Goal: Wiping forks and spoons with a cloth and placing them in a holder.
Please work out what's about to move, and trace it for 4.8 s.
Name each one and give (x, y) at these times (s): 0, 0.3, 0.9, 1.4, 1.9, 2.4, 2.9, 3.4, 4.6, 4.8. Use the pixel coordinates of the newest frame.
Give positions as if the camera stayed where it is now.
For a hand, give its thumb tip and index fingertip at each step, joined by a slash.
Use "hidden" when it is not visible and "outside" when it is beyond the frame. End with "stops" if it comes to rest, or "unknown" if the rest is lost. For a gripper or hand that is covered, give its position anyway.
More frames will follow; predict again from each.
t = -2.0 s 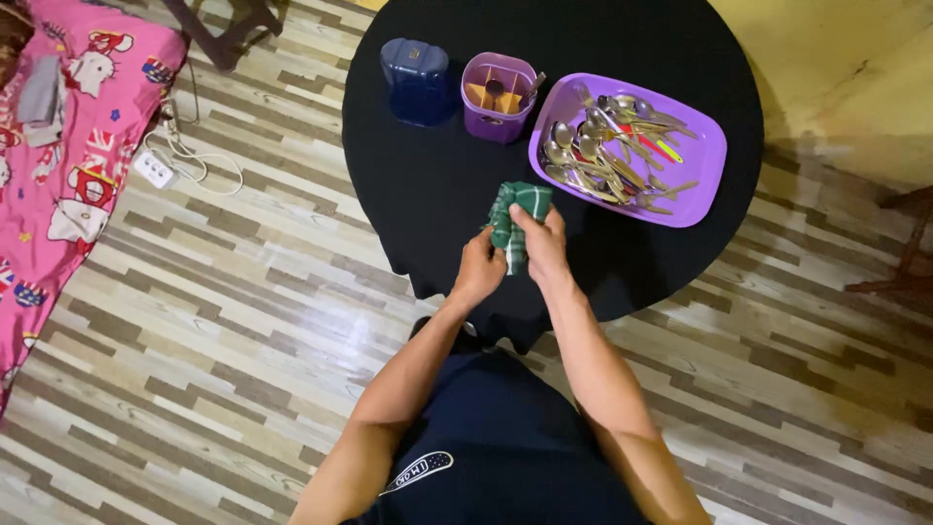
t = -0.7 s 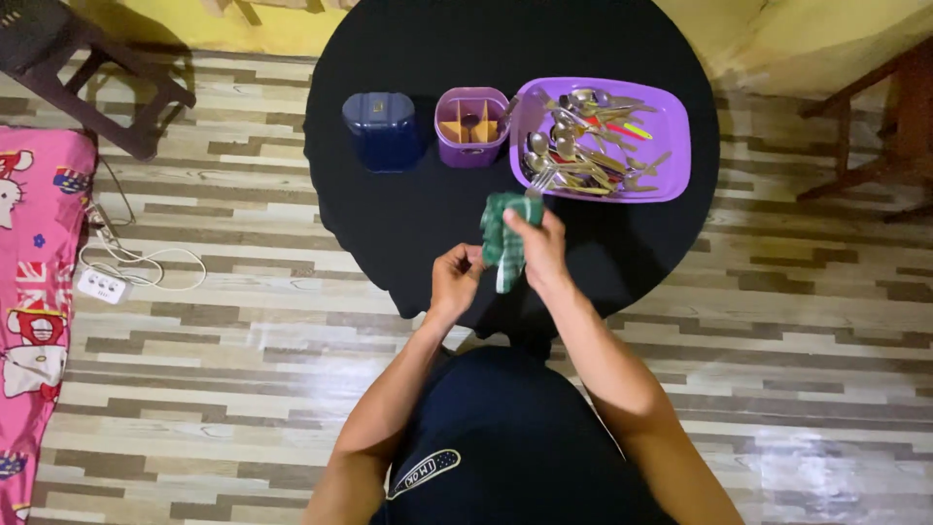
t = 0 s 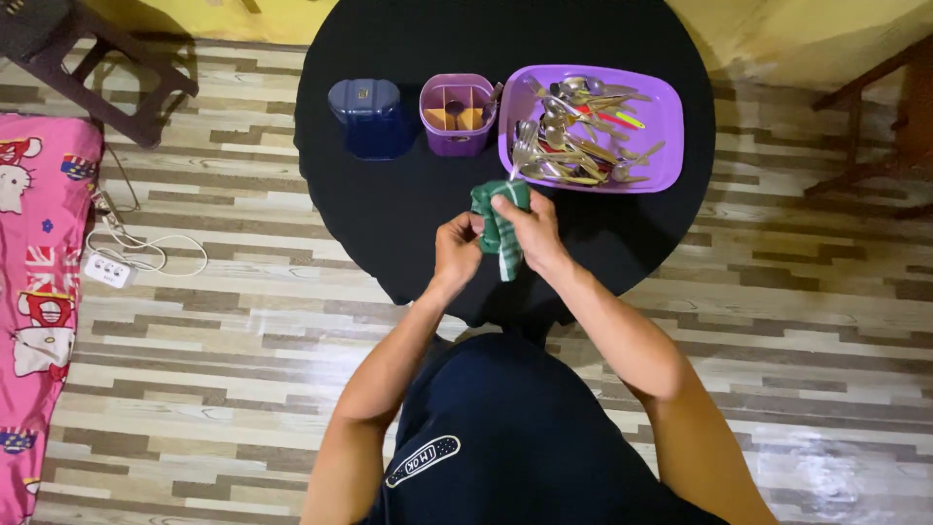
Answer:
green checked cloth: (499, 217) (496, 215) (504, 231) (497, 261) (530, 184) (552, 140) (491, 204) (485, 204) (486, 214) (493, 200)
silver fork: (515, 174) (514, 172) (518, 185) (499, 181) (498, 188) (475, 189) hidden hidden hidden hidden
left hand: (489, 233)/(491, 230) (484, 236)/(472, 225) (484, 237)/(484, 230) (502, 190)/(507, 203) (500, 196)/(509, 206) (475, 213)/(477, 198) (487, 227)/(487, 213) (483, 215)/(482, 207) (485, 230)/(490, 236) (482, 232)/(490, 242)
right hand: (499, 197)/(495, 190) (496, 194)/(493, 188) (501, 213)/(496, 209) (486, 229)/(488, 224) (545, 171)/(538, 163) (573, 121)/(562, 121) (495, 180)/(494, 176) (498, 187)/(490, 177) (498, 190)/(499, 186) (498, 184)/(501, 181)

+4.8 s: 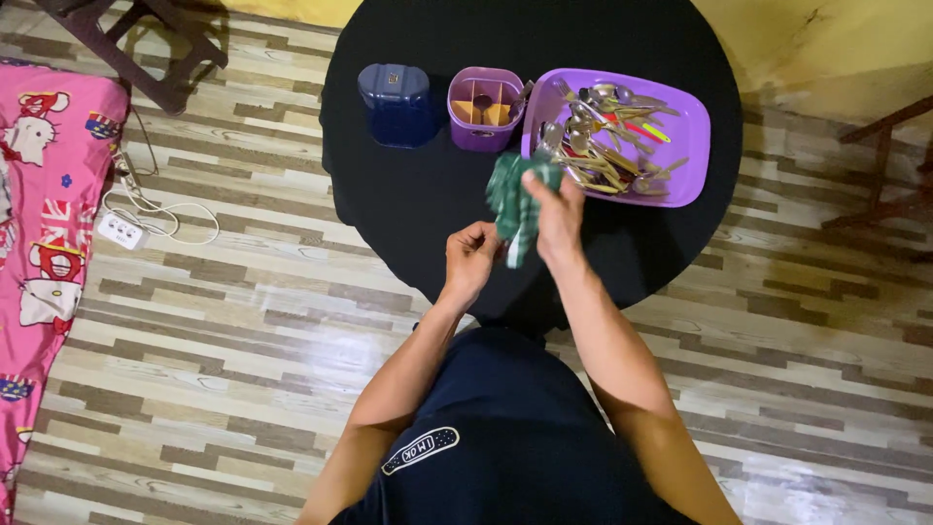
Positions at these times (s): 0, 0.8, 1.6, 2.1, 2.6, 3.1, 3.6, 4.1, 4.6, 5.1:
green checked cloth: (516, 197) (511, 227) (539, 277) (525, 206) (534, 185) (508, 194) (494, 222) (517, 217) (546, 201) (557, 218)
silver fork: hidden (527, 179) (494, 184) (498, 196) (502, 208) (509, 196) (514, 186) (546, 170) (530, 214) (552, 197)
left hand: (501, 228)/(507, 238) (496, 234)/(496, 244) (495, 181)/(497, 182) (518, 223)/(518, 219) (500, 213)/(519, 221) (491, 211)/(487, 234) (492, 214)/(491, 235) (510, 219)/(516, 234) (526, 221)/(525, 239) (532, 231)/(539, 259)
right hand: (523, 181)/(526, 178) (511, 208)/(508, 202) (525, 256)/(532, 255) (524, 186)/(520, 180) (571, 157)/(552, 149) (502, 179)/(504, 168) (502, 197)/(499, 198) (523, 190)/(523, 187) (556, 176)/(557, 164) (563, 191)/(560, 184)

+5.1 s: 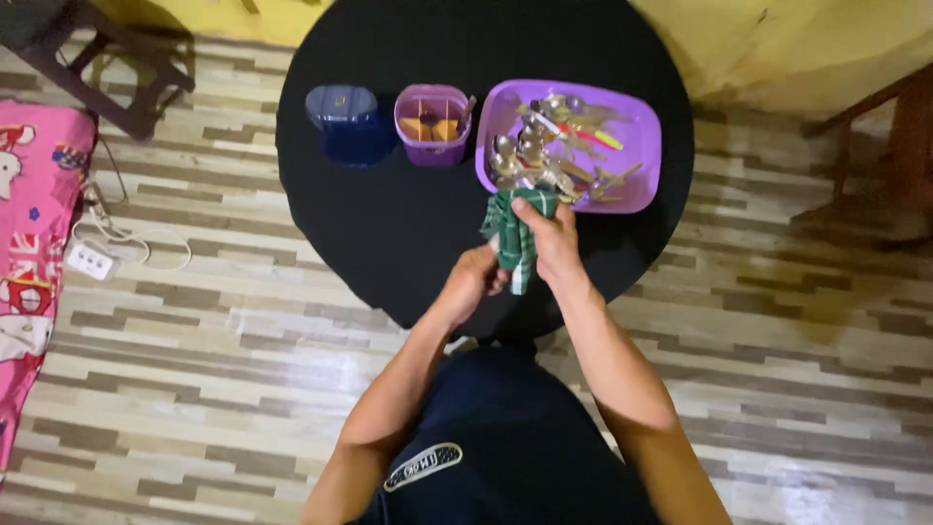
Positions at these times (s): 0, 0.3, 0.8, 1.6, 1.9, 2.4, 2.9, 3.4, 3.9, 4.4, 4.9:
green checked cloth: (515, 227) (501, 238) (488, 236) (484, 275) (494, 282) (496, 222) (510, 211) (502, 231) (489, 242) (490, 241) (485, 227)
silver fork: (511, 207) (523, 195) (503, 194) (477, 210) (442, 200) (461, 210) (480, 221) (487, 208) (493, 197) (500, 204) (501, 184)
left hand: (495, 242)/(504, 269) (493, 256)/(501, 262) (489, 256)/(494, 276) (475, 215)/(478, 214) (439, 196)/(444, 198) (489, 240)/(490, 232) (480, 229)/(496, 236) (493, 245)/(497, 260) (482, 226)/(490, 235) (481, 250)/(484, 269) (474, 258)/(483, 274)
right hand: (518, 201)/(515, 194) (504, 211)/(505, 208) (484, 205)/(485, 203) (470, 248)/(476, 246) (475, 259)/(489, 258) (499, 201)/(497, 192) (539, 187)/(527, 177) (500, 210)/(502, 201) (490, 215)/(486, 218) (493, 215)/(496, 205) (492, 200)/(496, 190)

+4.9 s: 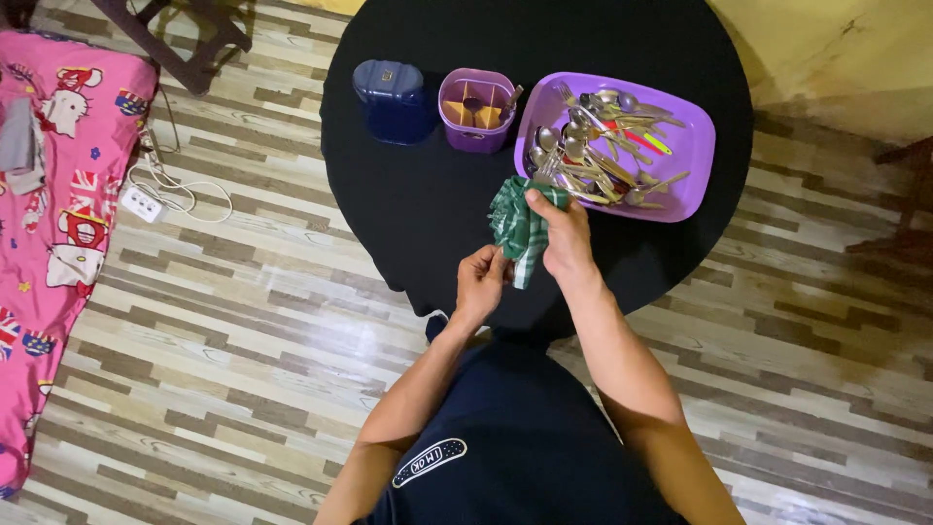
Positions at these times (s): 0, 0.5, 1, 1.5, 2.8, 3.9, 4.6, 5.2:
green checked cloth: (520, 220) (529, 220) (528, 218) (521, 272) (582, 152) (489, 231) (499, 208) (527, 263)
silver fork: (542, 178) (549, 174) (541, 186) (533, 199) (517, 205) (506, 186) (519, 173) (502, 173)
left hand: (504, 250)/(512, 267) (510, 247)/(519, 260) (512, 243)/(516, 260) (521, 206)/(523, 203) (519, 225)/(516, 219) (479, 226)/(480, 224) (495, 221)/(498, 226) (503, 177)/(510, 185)
right hand: (532, 193)/(537, 184) (529, 191)/(530, 191) (529, 193)/(527, 192) (512, 240)/(524, 243) (619, 123)/(604, 122) (487, 204)/(489, 199) (501, 179)/(503, 173) (512, 238)/(520, 233)

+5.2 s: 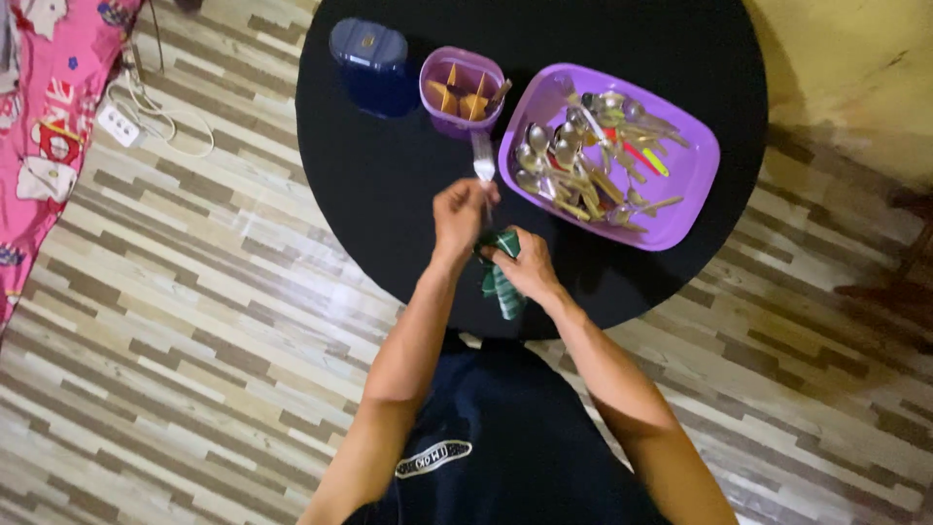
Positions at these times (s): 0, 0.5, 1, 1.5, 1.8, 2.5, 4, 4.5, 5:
green checked cloth: (501, 274) (489, 211) (464, 239) stops
silver fork: (485, 179) (463, 176) (443, 173) (454, 83) (456, 96) hidden hidden hidden hidden
left hand: (486, 184)/(492, 192) (470, 213)/(476, 218) (437, 183)/(439, 178) (453, 97)/(459, 84) (457, 105)/(461, 94) (459, 100)/(461, 90) (585, 169)/(587, 134) (572, 181)/(575, 156) (577, 177)/(573, 149)
right hand: (487, 249)/(497, 244) (484, 182)/(494, 174) (452, 203)/(461, 175) (462, 68)/(460, 61) (461, 90)/(460, 83) (471, 101)/(478, 80) (621, 200)/(632, 177) (614, 167)/(608, 153) (620, 168)/(618, 150)

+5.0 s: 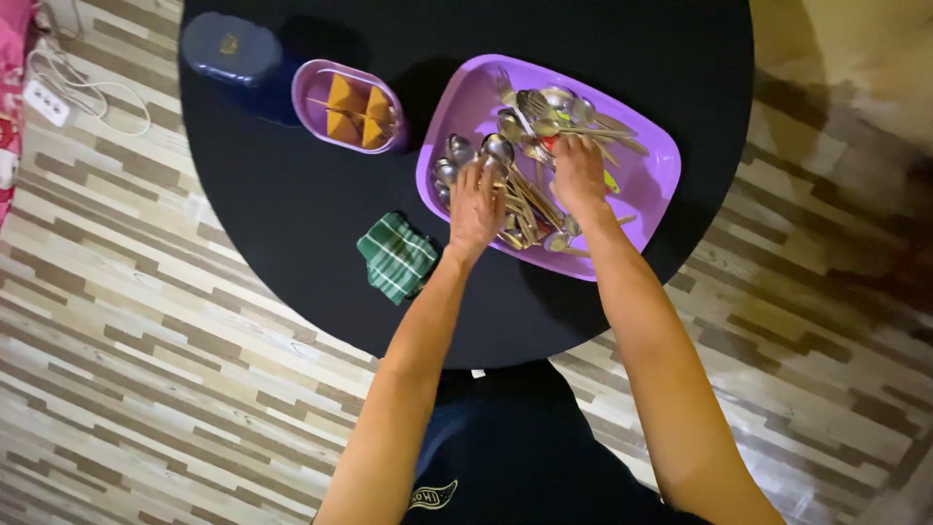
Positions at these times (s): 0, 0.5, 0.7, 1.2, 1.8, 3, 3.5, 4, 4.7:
green checked cloth: (397, 257) (397, 257) (396, 241) (370, 233) (436, 255) (391, 303) (405, 293) (413, 298) (393, 302)
gold fork: hidden (378, 193) (318, 217) (318, 239) (318, 267) (407, 278) (402, 300) (359, 357) (403, 289)
left hand: (501, 192)/(493, 160) (386, 234)/(396, 224) (318, 251)/(326, 236) (313, 276)/(326, 273) (309, 304)/(325, 304) (364, 329)/(371, 337) (343, 365)/(353, 357) (361, 352)/(369, 370) (378, 329)/(387, 340)
right hand: (560, 171)/(557, 149) (402, 209)/(404, 202) (354, 276)/(353, 242) (325, 244)/(331, 226) (413, 272)/(416, 258) (357, 314)/(363, 301) (367, 306)/(376, 294) (385, 327)/(387, 311) (352, 324)/(357, 313)

